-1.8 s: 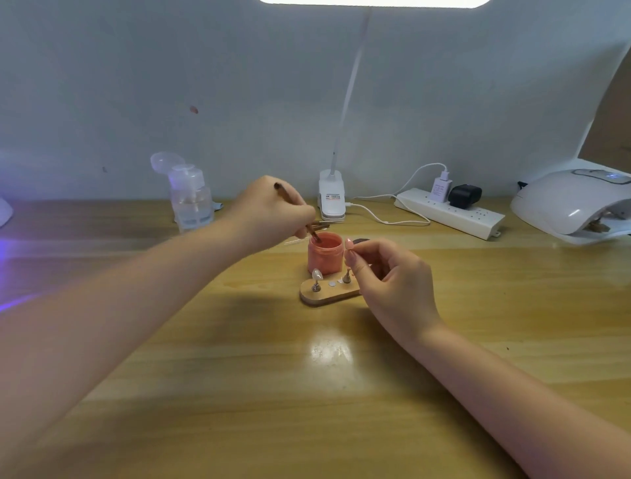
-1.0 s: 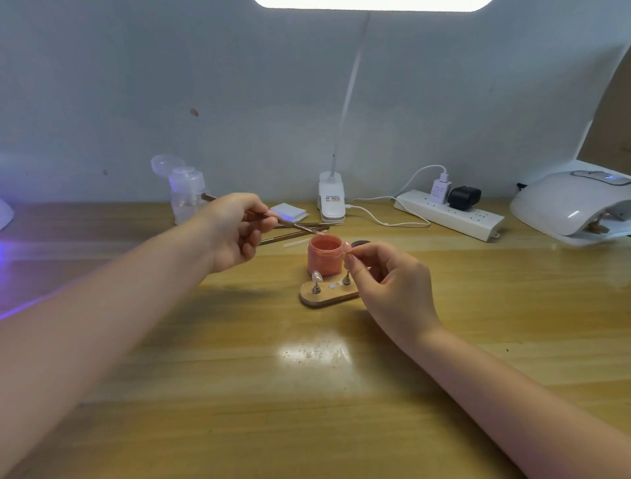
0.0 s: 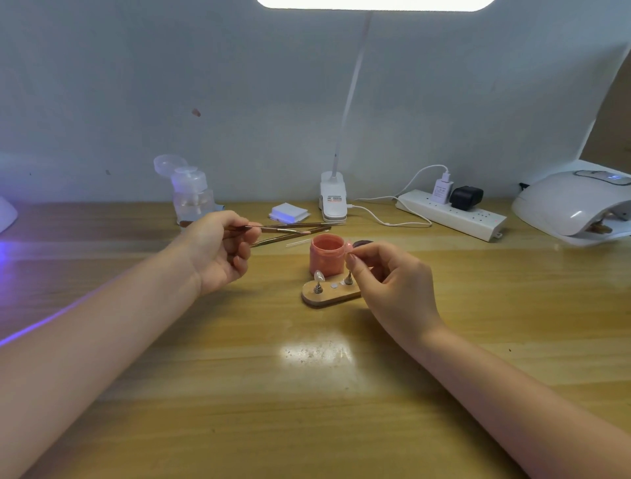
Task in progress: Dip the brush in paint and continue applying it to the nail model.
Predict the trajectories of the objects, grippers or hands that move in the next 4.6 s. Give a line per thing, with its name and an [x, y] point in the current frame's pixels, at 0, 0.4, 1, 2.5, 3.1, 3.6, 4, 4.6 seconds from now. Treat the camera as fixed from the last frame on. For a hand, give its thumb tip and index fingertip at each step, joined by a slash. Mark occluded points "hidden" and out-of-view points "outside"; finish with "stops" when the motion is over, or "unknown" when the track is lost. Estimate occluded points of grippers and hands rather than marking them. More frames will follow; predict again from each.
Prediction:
brown-handled nail brush: [246, 228] [278, 274] [290, 286] [283, 297] [276, 273] [276, 289] [275, 288] [282, 287]
left hand: [250, 226]/[262, 227] [298, 265]/[308, 253] [310, 276]/[321, 265] [299, 281]/[316, 276] [287, 259]/[305, 255] [290, 275]/[307, 272] [294, 272]/[305, 270] [302, 274]/[313, 269]

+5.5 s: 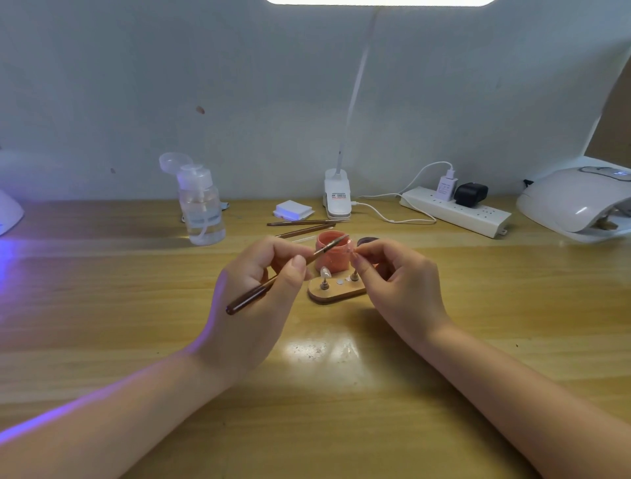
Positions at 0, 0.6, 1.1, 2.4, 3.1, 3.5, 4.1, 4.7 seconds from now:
brown-handled nail brush: [287, 274] [294, 283] [286, 280] [260, 259] [258, 261] [259, 263] stops
pink nail tip on metal peg: [353, 249] [354, 249] [353, 250] [346, 257] [340, 271] [340, 272] [347, 270] [348, 273]
wooden nail display base: [341, 287] [341, 287] [341, 287] [341, 287] [319, 286] [320, 286] [329, 283] [343, 285]
left hand: [303, 260]/[317, 256] [314, 270]/[327, 271] [306, 262]/[317, 265] [268, 243]/[284, 245] [265, 244]/[279, 244] [266, 247]/[280, 247] stops
right hand: [353, 259]/[352, 253] [354, 258]/[352, 252] [353, 259]/[351, 252] [345, 264]/[343, 266] [314, 297]/[321, 300] [311, 300]/[310, 298] [323, 294]/[334, 301] [326, 273]/[329, 281]

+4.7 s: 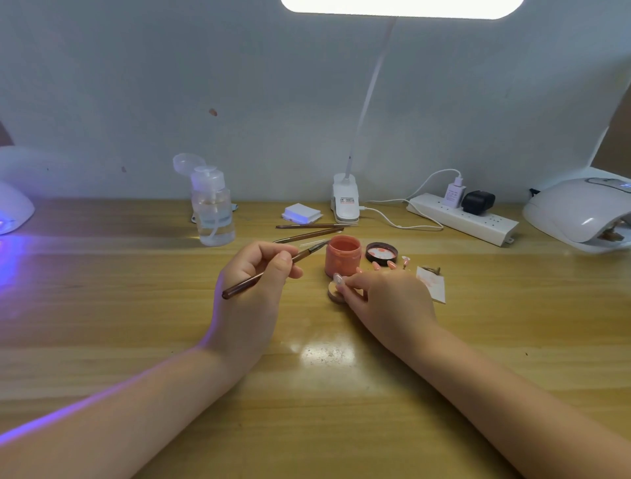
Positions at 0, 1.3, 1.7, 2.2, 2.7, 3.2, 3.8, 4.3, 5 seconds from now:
brown-handled nail brush: [276, 269] [305, 285] [303, 292] [320, 210] [330, 210] [299, 205] [270, 234] [305, 291] [305, 295]
clear nail tip on metal peg: [339, 281] [359, 256] stops
left hand: [284, 255]/[299, 252] [321, 275]/[340, 269] [321, 279]/[335, 277] [326, 208]/[333, 225] [336, 211]/[341, 221] [306, 204]/[316, 213] [281, 222]/[292, 227] [327, 280]/[337, 278] [324, 279]/[339, 280]
right hand: [337, 277]/[339, 285] [360, 263]/[358, 257] [361, 262]/[357, 256] [367, 261]/[367, 264] [362, 261]/[363, 265] stops

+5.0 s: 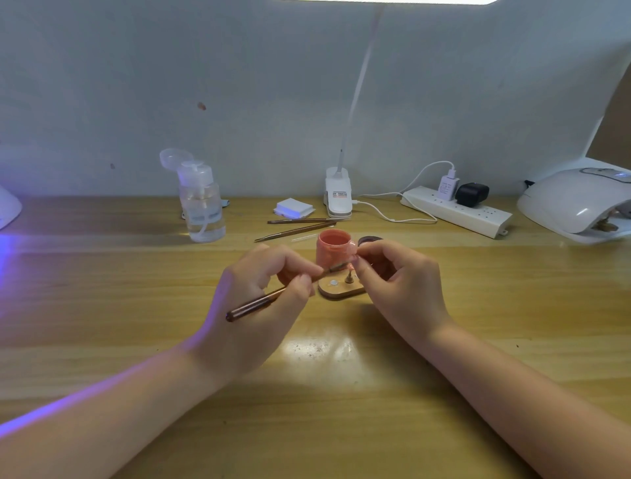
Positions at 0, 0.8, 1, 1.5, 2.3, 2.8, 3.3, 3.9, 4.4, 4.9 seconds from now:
brown-handled nail brush: [290, 289] [279, 288] [291, 275] [287, 291] [313, 194] [309, 197] [259, 216] [298, 277] [291, 286] [290, 273]
left hand: [309, 273]/[325, 274] [297, 270]/[313, 272] [311, 262]/[322, 257] [305, 273]/[321, 275] [318, 191]/[325, 202] [311, 194]/[320, 204] [263, 216]/[276, 218] [317, 269]/[327, 260] [310, 273]/[322, 269] [308, 261]/[323, 255]

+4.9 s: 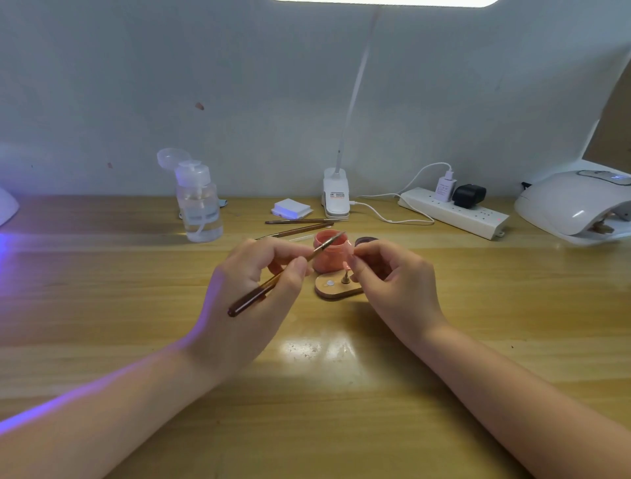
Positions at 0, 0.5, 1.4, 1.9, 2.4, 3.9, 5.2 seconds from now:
brown-handled nail brush: [286, 274] [286, 288] [322, 207] [284, 204] [262, 214] [294, 275] [289, 268]
left hand: [303, 262]/[319, 255] [303, 273]/[318, 273] [326, 214]/[330, 222] [285, 207]/[295, 213] [267, 218]/[276, 220] [312, 258]/[326, 254] [309, 253]/[320, 251]

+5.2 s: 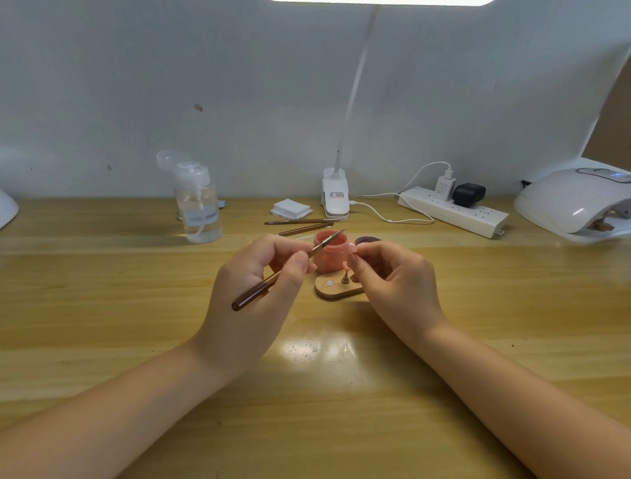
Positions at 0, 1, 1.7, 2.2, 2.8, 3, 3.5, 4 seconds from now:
brown-handled nail brush: [289, 269] [284, 285] [293, 286] [296, 277] [286, 283] [297, 275] [282, 276] [294, 273]
left hand: [308, 254]/[319, 251] [303, 263]/[319, 268] [314, 270]/[326, 265] [313, 263]/[328, 256] [304, 265]/[319, 265] [313, 265]/[328, 260] [298, 261]/[313, 260] [314, 257]/[329, 251]

